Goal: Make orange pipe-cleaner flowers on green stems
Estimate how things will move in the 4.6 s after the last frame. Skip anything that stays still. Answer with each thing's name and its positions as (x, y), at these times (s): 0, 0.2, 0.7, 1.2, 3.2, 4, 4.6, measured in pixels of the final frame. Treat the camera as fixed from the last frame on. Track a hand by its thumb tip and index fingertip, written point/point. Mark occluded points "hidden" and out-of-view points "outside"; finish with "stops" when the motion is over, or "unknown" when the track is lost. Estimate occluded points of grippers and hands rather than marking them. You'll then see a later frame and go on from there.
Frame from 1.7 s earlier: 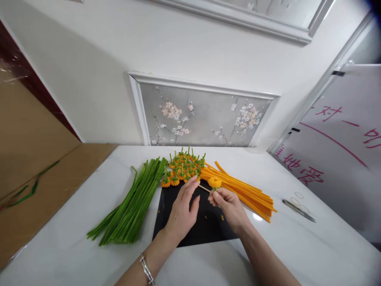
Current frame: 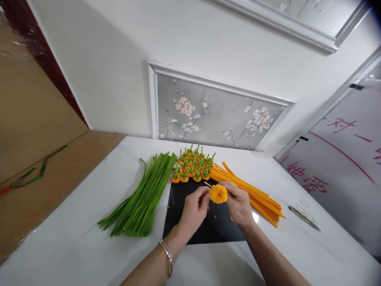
orange pipe-cleaner flower: (218, 194) (220, 193) (218, 192) (215, 191) (193, 181) (192, 182) (189, 179)
left hand: (210, 196)/(215, 194) (209, 192)/(213, 190) (218, 192)/(218, 187) (217, 192)/(218, 188) (203, 194)/(204, 193) (182, 180)/(179, 176) (180, 177)/(175, 171)
right hand: (221, 190)/(218, 192) (222, 190)/(219, 191) (223, 190)/(219, 191) (220, 192)/(218, 189) (197, 175)/(197, 181) (194, 174)/(195, 179) (194, 174)/(194, 169)

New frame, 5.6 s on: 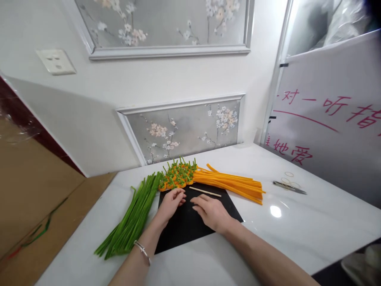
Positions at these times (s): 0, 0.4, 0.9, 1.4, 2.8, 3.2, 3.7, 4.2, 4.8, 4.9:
orange pipe cleaner: hidden hidden hidden hidden hidden hidden hidden (212, 198) (213, 254) (213, 254)
orange pipe cleaner: hidden hidden hidden hidden hidden hidden hidden (213, 196) (216, 252) (215, 252)
left hand: (187, 194)/(185, 192) (202, 200)/(203, 196) (179, 199)/(181, 195) (189, 207)/(192, 203) (198, 212)/(203, 209) (197, 212)/(201, 209) (197, 214)/(201, 212) (190, 206)/(194, 202) (189, 209)/(193, 213) (190, 209)/(194, 215)
right hand: (196, 206)/(190, 201) (204, 200)/(196, 200) (217, 185)/(212, 183) (219, 213)/(219, 215) outside (247, 202)/(243, 205) (226, 185)/(224, 187) (210, 196)/(213, 205) (185, 213)/(189, 206) (184, 212)/(188, 206)

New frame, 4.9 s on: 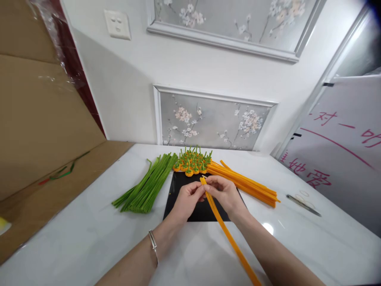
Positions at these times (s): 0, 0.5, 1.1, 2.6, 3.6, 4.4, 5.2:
orange pipe cleaner: (224, 229) (183, 234) (190, 240) (192, 228) (178, 234) stops
orange pipe cleaner: (227, 228) (216, 187) (251, 219) (246, 207) (247, 215) (245, 199) (244, 193)
left hand: (208, 186)/(209, 192) (206, 186)/(205, 184) (209, 189)/(209, 193) (206, 186)/(206, 193) (204, 199)/(207, 205) (211, 194)/(207, 202) (209, 198)/(210, 201)
right hand: (203, 186)/(204, 183) (218, 185)/(219, 189) (209, 187)/(209, 181) (213, 190)/(201, 189) (204, 194)/(206, 201) (214, 195)/(205, 191) (216, 194)/(208, 191)

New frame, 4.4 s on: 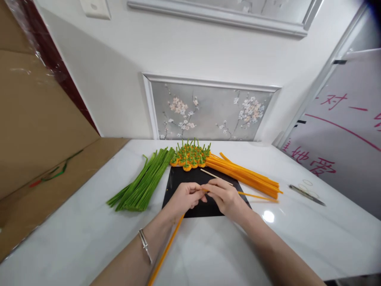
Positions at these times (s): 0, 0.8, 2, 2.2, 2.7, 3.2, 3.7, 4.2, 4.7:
orange pipe cleaner: (174, 234) (171, 234) (207, 194) (168, 240) outside (177, 235) (174, 236) (169, 234) (206, 193)
orange pipe cleaner: (244, 194) (243, 187) (249, 200) (246, 193) (249, 199) (245, 185) (246, 194) (245, 191) (247, 193)
left hand: (208, 190)/(204, 198) (206, 193)/(207, 197) (205, 198)/(207, 205) (204, 197)/(205, 200) (203, 198)/(207, 205) (209, 193)/(209, 197) (208, 191)/(206, 198) (204, 192)/(204, 199) (202, 193)/(204, 202)
right hand: (212, 191)/(201, 186) (213, 189)/(205, 186) (215, 191)/(210, 193) (214, 191)/(207, 192) (213, 195)/(215, 201) (214, 189)/(207, 190) (215, 188)/(211, 194) (212, 190)/(205, 187) (215, 191)/(211, 196)

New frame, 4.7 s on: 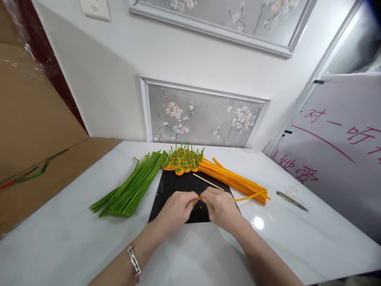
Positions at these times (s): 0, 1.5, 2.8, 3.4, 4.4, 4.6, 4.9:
thin wooden stick: (208, 182) (208, 182) (208, 182) (206, 185) (188, 188) (217, 172) (230, 172)
orange pipe cleaner: (198, 199) (164, 243) (152, 257) (150, 257) (160, 243) (181, 203) (192, 193)
orange pipe cleaner: (238, 200) (240, 194) (239, 201) (217, 204) (243, 210) (269, 207) (283, 215)
left hand: (194, 200)/(196, 208) (204, 201)/(200, 208) (196, 203)/(199, 209) (195, 199)/(192, 208) (200, 200)/(199, 195) (193, 199)/(194, 193) (189, 197)/(188, 194)
right hand: (207, 198)/(203, 203) (207, 198)/(204, 205) (205, 201)/(205, 208) (215, 187)/(212, 183) (201, 189)/(200, 192) (222, 178)/(222, 180) (236, 177)/(230, 174)

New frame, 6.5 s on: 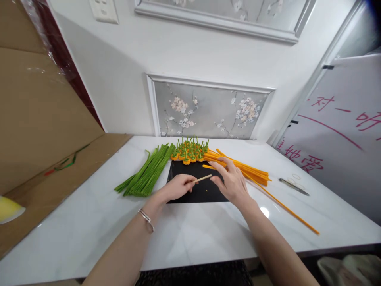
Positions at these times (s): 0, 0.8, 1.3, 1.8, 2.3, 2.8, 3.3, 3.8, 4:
thin wooden stick: (199, 180) (202, 193) (210, 196) (214, 188) (205, 174) (203, 179) (212, 188) (220, 190) (212, 178)
orange pipe cleaner: (210, 167) (201, 189) (204, 191) (208, 187) (205, 187) (203, 184) (207, 184) (212, 190) (205, 181)
orange pipe cleaner: (279, 203) (276, 204) (276, 200) (277, 196) (294, 209) (277, 188) (281, 191) (284, 193) (279, 187)
left hand: (197, 184)/(199, 188) (202, 188)/(194, 199) (204, 202)/(200, 201) (210, 193)/(205, 193) (203, 180)/(201, 184) (200, 184)/(201, 187) (205, 192)/(205, 190) (212, 193)/(214, 190) (206, 184)/(207, 182)
right hand: (212, 175)/(210, 164) (207, 185)/(202, 187) (208, 186)/(203, 189) (208, 188)/(207, 193) (206, 192)/(211, 199) (210, 182)/(206, 186) (209, 178)/(209, 180) (211, 187)/(212, 192) (209, 190)/(210, 195)

